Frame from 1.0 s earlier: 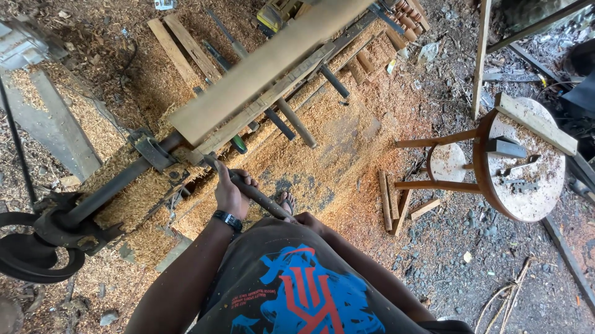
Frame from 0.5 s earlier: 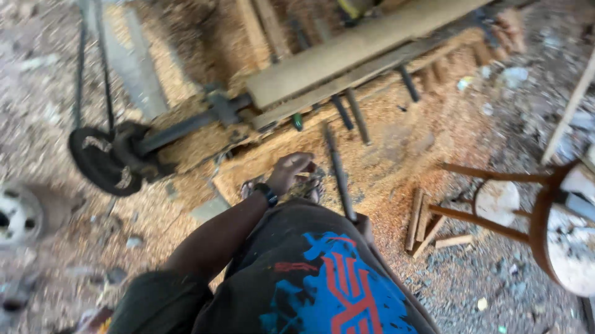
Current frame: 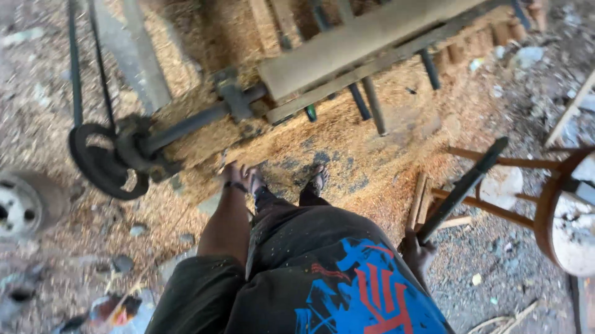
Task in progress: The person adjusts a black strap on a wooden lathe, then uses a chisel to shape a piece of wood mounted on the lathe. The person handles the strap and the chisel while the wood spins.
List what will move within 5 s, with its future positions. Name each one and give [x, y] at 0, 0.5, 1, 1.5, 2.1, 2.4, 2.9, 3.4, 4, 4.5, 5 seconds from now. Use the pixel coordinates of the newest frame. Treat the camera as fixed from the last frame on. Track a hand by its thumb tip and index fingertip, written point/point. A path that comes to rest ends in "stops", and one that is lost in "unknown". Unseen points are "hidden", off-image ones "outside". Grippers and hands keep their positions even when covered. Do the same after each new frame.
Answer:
long dark turning chisel: [460, 192] [456, 201] [451, 197] [442, 193] [443, 193] [440, 198] [433, 196] [432, 192] [431, 189] [445, 193] [455, 213]
long squared wooden beam: [370, 35] [370, 35] [370, 35] [370, 35] [370, 35] [370, 35] [370, 35] [370, 35] [370, 35] [370, 35] [394, 24]
left hand: [240, 162]/[236, 162] [229, 160]/[226, 162] [228, 164]/[221, 165] [231, 161]/[226, 162] [226, 157]/[224, 160] [219, 157]/[219, 165] [216, 158]/[217, 167] [216, 159]/[217, 167] [217, 163]/[224, 161] [363, 103]/[354, 80] [402, 49]/[364, 18]
right hand: [406, 229]/[408, 240] [406, 236]/[404, 249] [403, 234]/[401, 249] [398, 234]/[398, 249] [400, 233]/[400, 248] [397, 235]/[396, 249] [393, 231]/[391, 245] [393, 227]/[391, 241] [393, 225]/[393, 234] [419, 224]/[422, 231] [432, 240]/[428, 250]

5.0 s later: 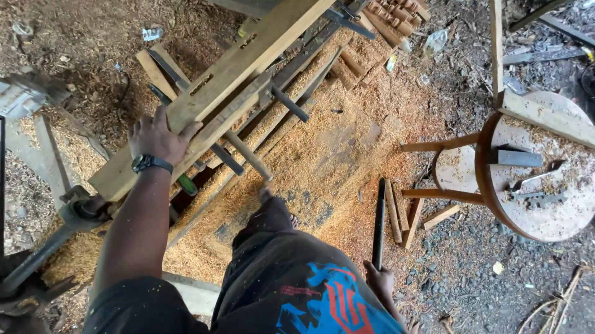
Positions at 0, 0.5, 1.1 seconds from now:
long dark turning chisel: [378, 225] [406, 157] [421, 85]
long squared wooden beam: [223, 88] [243, 75] [235, 87]
left hand: [196, 119]/[161, 104] [168, 101]/[153, 118] [254, 55]/[228, 53]
right hand: [365, 261]/[366, 273] [391, 198]/[394, 210] [400, 131]/[404, 140]

